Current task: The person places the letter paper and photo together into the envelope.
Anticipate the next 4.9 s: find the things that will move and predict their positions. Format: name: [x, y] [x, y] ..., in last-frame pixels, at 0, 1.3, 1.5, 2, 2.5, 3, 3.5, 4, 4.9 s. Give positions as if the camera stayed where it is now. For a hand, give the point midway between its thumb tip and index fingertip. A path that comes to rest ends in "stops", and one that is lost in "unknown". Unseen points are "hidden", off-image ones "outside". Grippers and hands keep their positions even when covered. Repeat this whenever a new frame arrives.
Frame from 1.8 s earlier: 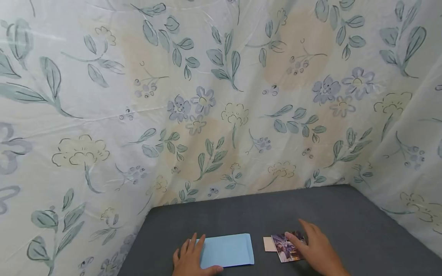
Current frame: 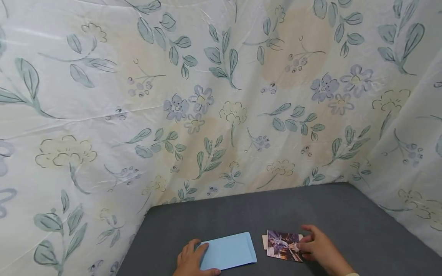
colorful photo: [285, 246] [280, 245] [279, 244] [276, 245] [274, 248] [271, 250] [268, 252] [266, 253] [262, 253]
right hand: [302, 238] [296, 241] [294, 241] [291, 240] [288, 242] [285, 245] [282, 246] [280, 248] [277, 250]

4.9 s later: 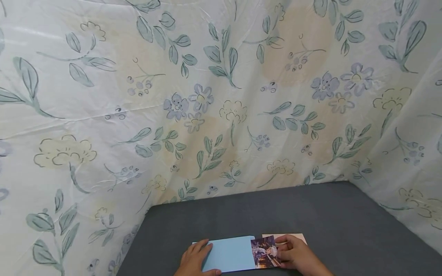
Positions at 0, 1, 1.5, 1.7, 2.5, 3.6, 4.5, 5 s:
colorful photo: [262, 252] [258, 252] [254, 254] [253, 255] [248, 252] [240, 254] hidden hidden
right hand: [277, 249] [274, 250] [271, 255] [271, 257] [262, 256] [254, 255] [251, 256] [262, 236]

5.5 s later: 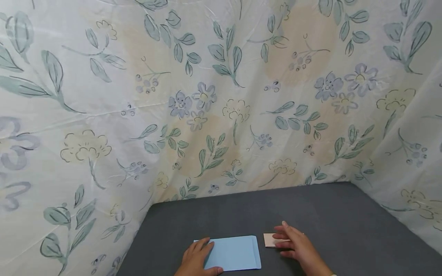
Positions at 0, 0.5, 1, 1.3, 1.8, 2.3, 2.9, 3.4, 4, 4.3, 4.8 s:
folded pale pink letter paper: [286, 241] [286, 241] [286, 241] [286, 241] [286, 241] [281, 240] [277, 238] [278, 237] [278, 238] [276, 239] [274, 243]
right hand: [280, 226] [290, 222] [304, 220] [313, 220] [317, 223] [307, 224] [298, 229] [296, 232] [296, 234] [294, 236] [291, 240]

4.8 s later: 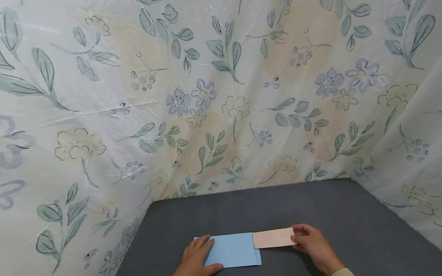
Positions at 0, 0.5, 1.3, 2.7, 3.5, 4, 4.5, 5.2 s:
light blue envelope: [227, 250] [226, 249] [225, 250] [227, 252] [230, 249] [232, 251] [235, 252] [237, 254]
folded pale pink letter paper: [275, 238] [274, 239] [270, 238] [265, 242] [263, 238] [262, 240] [261, 242] [259, 243]
left hand: [220, 254] [219, 252] [219, 253] [220, 255] [223, 253] [225, 255] [227, 257] [229, 259]
right hand: [292, 234] [291, 235] [288, 236] [285, 241] [283, 236] [282, 237] stops

